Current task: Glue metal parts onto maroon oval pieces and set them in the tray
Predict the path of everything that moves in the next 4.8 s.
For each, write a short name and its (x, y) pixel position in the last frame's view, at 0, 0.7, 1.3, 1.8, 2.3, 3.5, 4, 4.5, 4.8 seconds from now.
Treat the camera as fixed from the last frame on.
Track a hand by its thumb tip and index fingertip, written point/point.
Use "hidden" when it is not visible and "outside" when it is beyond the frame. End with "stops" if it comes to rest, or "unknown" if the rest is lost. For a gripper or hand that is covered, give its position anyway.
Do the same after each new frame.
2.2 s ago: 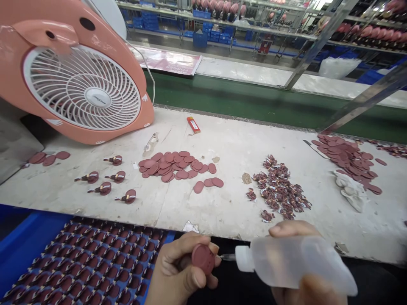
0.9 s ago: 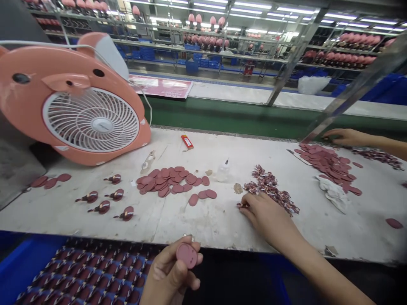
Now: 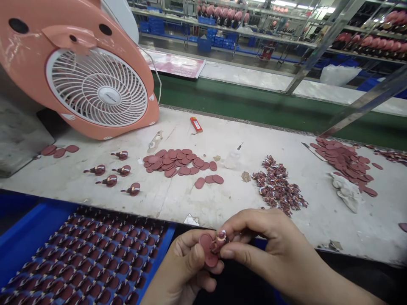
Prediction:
maroon oval piece: (209, 250) (208, 245) (205, 243) (205, 261) hidden (99, 218) (86, 193) (78, 179) (78, 179)
small maroon and gold part: (219, 241) (213, 242) (210, 245) (215, 281) (211, 271) (96, 214) (70, 182) (75, 178) (75, 178)
maroon oval piece: (200, 183) (200, 183) (200, 183) (200, 183) (200, 183) hidden hidden (196, 183) (209, 228)
left hand: (206, 245)/(216, 246) (205, 238)/(212, 246) (202, 235)/(212, 243) (198, 258)/(209, 250) unknown
right hand: (223, 259)/(216, 244) (218, 253)/(217, 251) (217, 251)/(211, 253) (213, 282)/(207, 279) (215, 279)/(208, 278) (70, 228)/(74, 225) (63, 183)/(67, 178) (189, 215)/(188, 191) (217, 228)/(207, 222)

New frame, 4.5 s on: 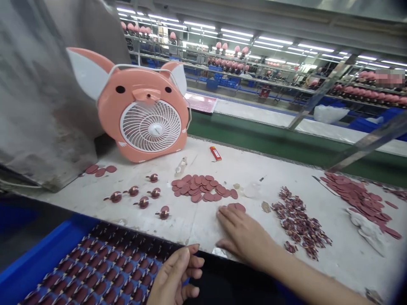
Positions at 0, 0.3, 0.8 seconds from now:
maroon oval piece: (223, 209) (250, 259) (271, 279)
left hand: (195, 250)/(199, 248) (219, 253)/(217, 252) (269, 284)/(267, 287)
right hand: (220, 243)/(218, 217) (257, 259)/(247, 252) (264, 272)/(257, 265)

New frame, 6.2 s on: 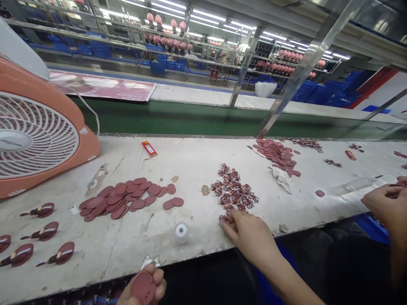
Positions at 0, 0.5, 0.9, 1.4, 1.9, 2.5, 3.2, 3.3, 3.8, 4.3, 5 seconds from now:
small maroon and gold part: (225, 219) (213, 225) (207, 239) outside outside outside outside outside outside outside outside
right hand: (226, 221)/(233, 229) (218, 221)/(222, 225) (212, 238)/(212, 236) outside outside outside outside outside outside outside outside

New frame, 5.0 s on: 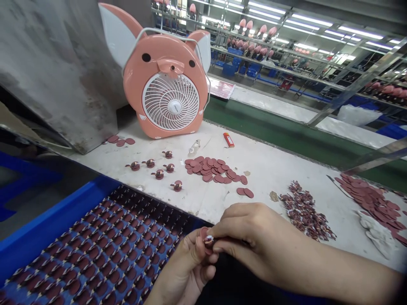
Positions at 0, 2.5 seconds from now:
maroon oval piece: (205, 240) (205, 150)
small maroon and gold part: (209, 241) (204, 149)
maroon oval piece: (249, 193) (225, 238)
left hand: (205, 239)/(208, 239) (251, 228)/(242, 223)
right hand: (218, 245)/(207, 247) (260, 224)/(261, 208)

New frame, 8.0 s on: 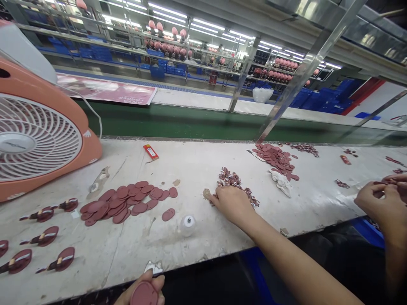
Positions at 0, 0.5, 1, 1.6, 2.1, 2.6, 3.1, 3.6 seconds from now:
maroon oval piece: hidden hidden outside outside outside outside (154, 302) outside
small maroon and gold part: hidden (211, 205) (182, 295) outside outside outside (158, 303) outside
right hand: (211, 195)/(219, 200) (215, 206)/(213, 206) outside/(177, 304) outside outside outside (171, 304)/outside outside

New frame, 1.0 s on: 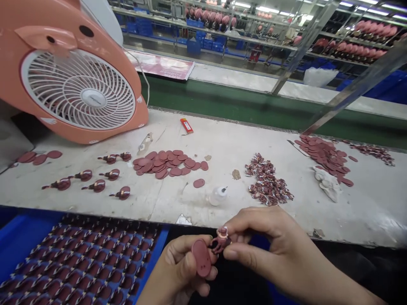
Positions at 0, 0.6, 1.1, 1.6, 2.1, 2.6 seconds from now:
maroon oval piece: (202, 258) (200, 256) (198, 251) (194, 244) (193, 238) (192, 241)
small maroon and gold part: (222, 240) (207, 250) (204, 250) (200, 245) (197, 240) (196, 246)
left hand: (197, 250)/(209, 241) (199, 247)/(207, 257) (198, 242)/(208, 252) (193, 235)/(203, 249) (193, 229)/(202, 238) (191, 236)/(202, 240)
right hand: (226, 257)/(219, 245) (217, 262)/(208, 261) (215, 258)/(208, 261) (209, 250)/(196, 258) (209, 244)/(200, 247) (206, 249)/(197, 255)

